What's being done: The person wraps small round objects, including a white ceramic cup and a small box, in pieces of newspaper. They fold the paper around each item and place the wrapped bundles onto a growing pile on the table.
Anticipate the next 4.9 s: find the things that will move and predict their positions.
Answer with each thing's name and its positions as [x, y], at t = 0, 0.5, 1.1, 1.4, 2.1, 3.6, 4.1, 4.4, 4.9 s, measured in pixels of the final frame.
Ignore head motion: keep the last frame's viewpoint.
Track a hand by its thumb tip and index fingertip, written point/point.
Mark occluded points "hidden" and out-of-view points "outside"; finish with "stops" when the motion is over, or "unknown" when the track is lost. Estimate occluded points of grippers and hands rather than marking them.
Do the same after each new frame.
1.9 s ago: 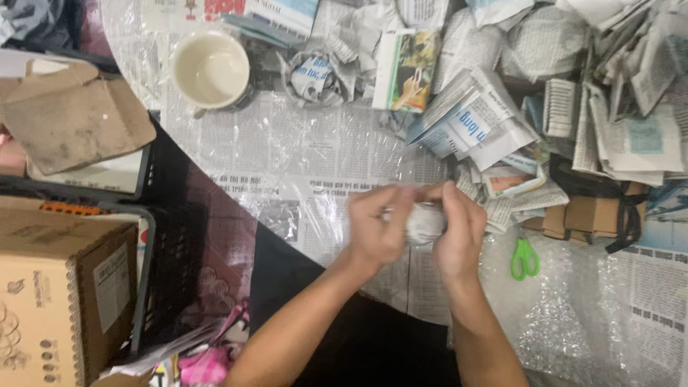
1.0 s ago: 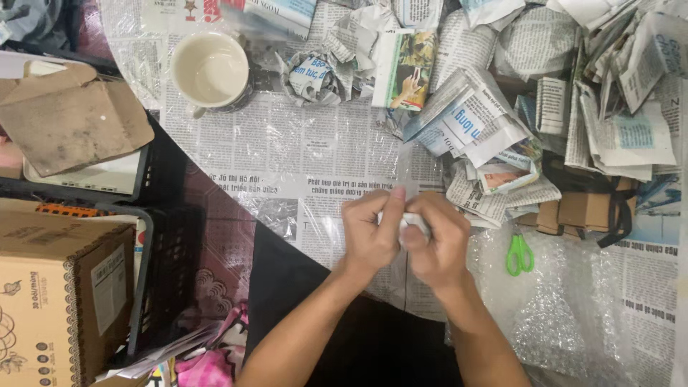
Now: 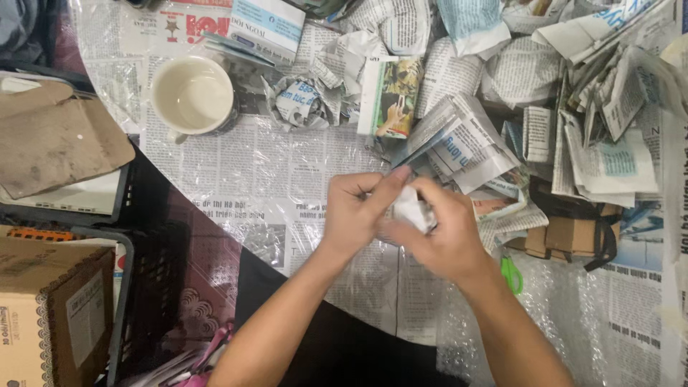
small newspaper-wrapped bundle: [411, 210] [382, 218] [591, 61] hidden hidden hidden hidden hidden hidden
left hand: [398, 177]/[402, 199] [341, 171]/[367, 193] [338, 191]/[352, 196] [344, 198]/[350, 204] [341, 195]/[348, 202] unknown
right hand: [393, 224]/[406, 206] [367, 210]/[391, 215] [515, 137]/[513, 147] [428, 41]/[437, 45] [380, 48]/[380, 42] [342, 188]/[352, 160] [340, 187]/[350, 158] [338, 186]/[347, 160] [398, 191]/[408, 167]

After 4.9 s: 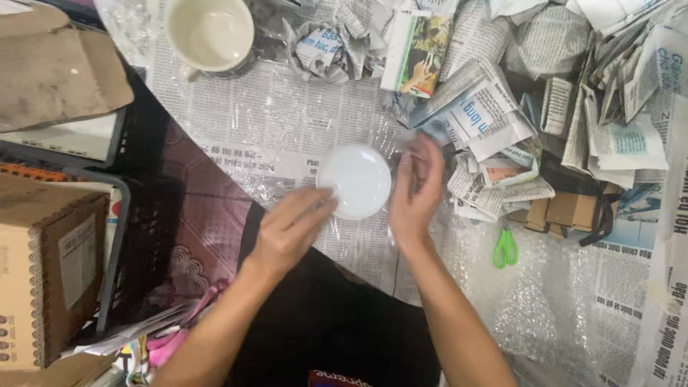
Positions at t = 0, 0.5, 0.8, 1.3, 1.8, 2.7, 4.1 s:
white ceramic saucer with blue-patterned underside: [355, 182] [375, 239] [378, 255] [375, 271] stops
newspaper piece with light blue panel: hidden [441, 181] [421, 221] [386, 278] [375, 320] [334, 340] [286, 307]
newspaper piece with blue headline: [473, 110] [477, 153] [427, 179] stops
left hand: [328, 213]/[332, 202] [351, 262]/[359, 247] [374, 279]/[365, 236] [345, 308]/[347, 274] [337, 327]/[344, 309] [317, 326]/[314, 301] [248, 357]/[242, 309]
right hand: [405, 158]/[416, 135] [441, 187]/[455, 169] [423, 240]/[461, 214] [396, 299]/[407, 275] [414, 306]/[415, 291] outside/[386, 309] [340, 338]/[338, 332]

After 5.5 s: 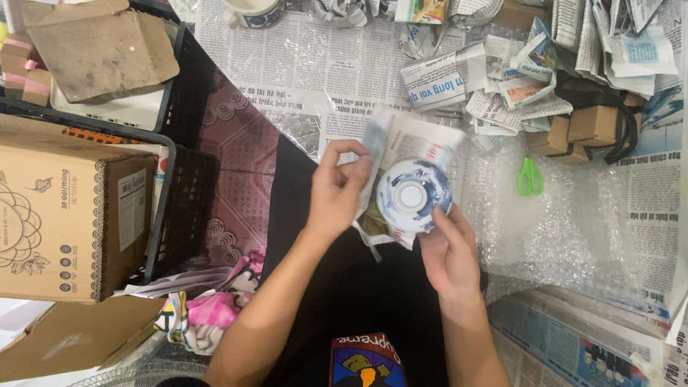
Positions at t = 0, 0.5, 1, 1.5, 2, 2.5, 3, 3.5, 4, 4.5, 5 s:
white ceramic saucer with blue-patterned underside: [414, 195] [451, 176] [400, 168] [370, 172] [373, 168] [373, 167] [398, 157] hidden hidden hidden hidden
newspaper piece with light blue panel: [406, 151] [400, 158] [400, 138] [390, 146] [398, 148] [394, 149] [411, 153] [412, 150] [413, 144] [414, 151] [412, 155]
left hand: [365, 160]/[362, 151] [320, 145]/[315, 136] [337, 173]/[340, 175] [332, 187]/[348, 182] [354, 201]/[361, 179] [362, 194]/[359, 181] [365, 201]/[367, 189] [389, 170]/[389, 160] [388, 160]/[361, 115] [386, 160]/[394, 137] [371, 194]/[391, 161]
right hand: [439, 212]/[432, 195] [472, 187]/[471, 185] [411, 198]/[409, 192] [387, 203]/[381, 189] [380, 217]/[380, 186] [371, 215]/[385, 179] [384, 208]/[401, 172] [400, 187]/[407, 179] [396, 177]/[414, 151] [397, 181]/[399, 163] [402, 174]/[410, 162]

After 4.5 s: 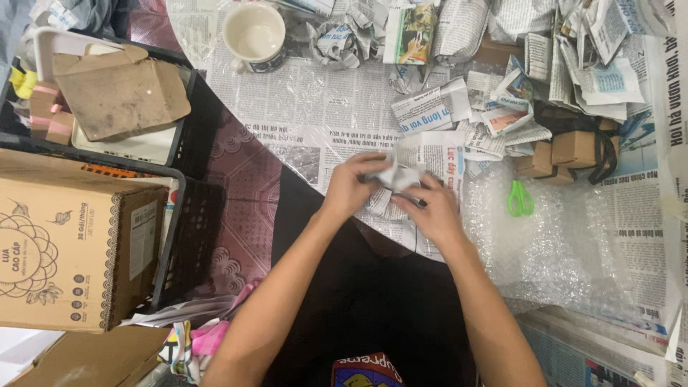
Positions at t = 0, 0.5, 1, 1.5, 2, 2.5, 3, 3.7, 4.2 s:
newspaper piece with light blue panel: [409, 175] [406, 179] [414, 166] [412, 167] [396, 171] [399, 182] [395, 185] [398, 198] [408, 206]
left hand: [383, 185]/[389, 164] [370, 216]/[387, 185] [384, 213]/[389, 190] [397, 227]/[401, 205] [384, 187]/[372, 160] [382, 190]/[386, 183] [386, 193]/[373, 158] [381, 230]/[404, 195] [406, 225]/[407, 206]
right hand: [394, 203]/[395, 187] [398, 197]/[405, 186] [425, 207]/[434, 194] [421, 190]/[424, 182] [423, 198]/[413, 184] [408, 194]/[406, 187] [393, 199]/[424, 153] [408, 198]/[407, 182] [433, 188]/[417, 192]

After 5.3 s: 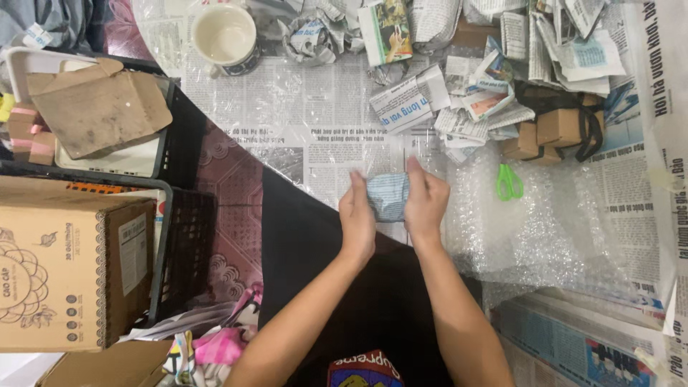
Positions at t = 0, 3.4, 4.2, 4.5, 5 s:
small clear glass dish: hidden hidden outside outside [372, 118]
left hand: [357, 174]/[379, 191] [358, 84]/[354, 89] [356, 77]/[357, 84] [340, 75]/[354, 86] [341, 126]/[355, 71]
right hand: [413, 161]/[406, 190] outside outside outside [380, 140]/[365, 133]

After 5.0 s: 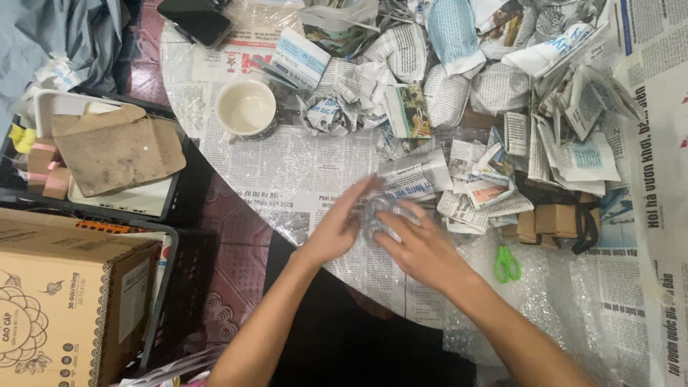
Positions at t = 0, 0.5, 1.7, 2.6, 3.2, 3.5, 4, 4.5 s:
newspaper piece with blue headline: [415, 176] [415, 176] [418, 170] [363, 297] [350, 281] [343, 282] [312, 265] [344, 269]
small clear glass dish: [384, 217] [371, 226] [376, 255] hidden hidden hidden [387, 243] [490, 289]
left hand: [353, 223]/[372, 178] [353, 217]/[351, 191] [356, 267]/[340, 235] [348, 335]/[318, 269] [316, 292]/[327, 277] [310, 293]/[309, 272] [280, 290]/[283, 279] [308, 280]/[311, 269]
right hand: [391, 242]/[376, 235] [397, 255]/[388, 243] [402, 182]/[410, 175] [372, 351]/[371, 346] [399, 319]/[406, 303] [397, 317]/[403, 301] [376, 246]/[400, 214] [465, 260]/[484, 244]

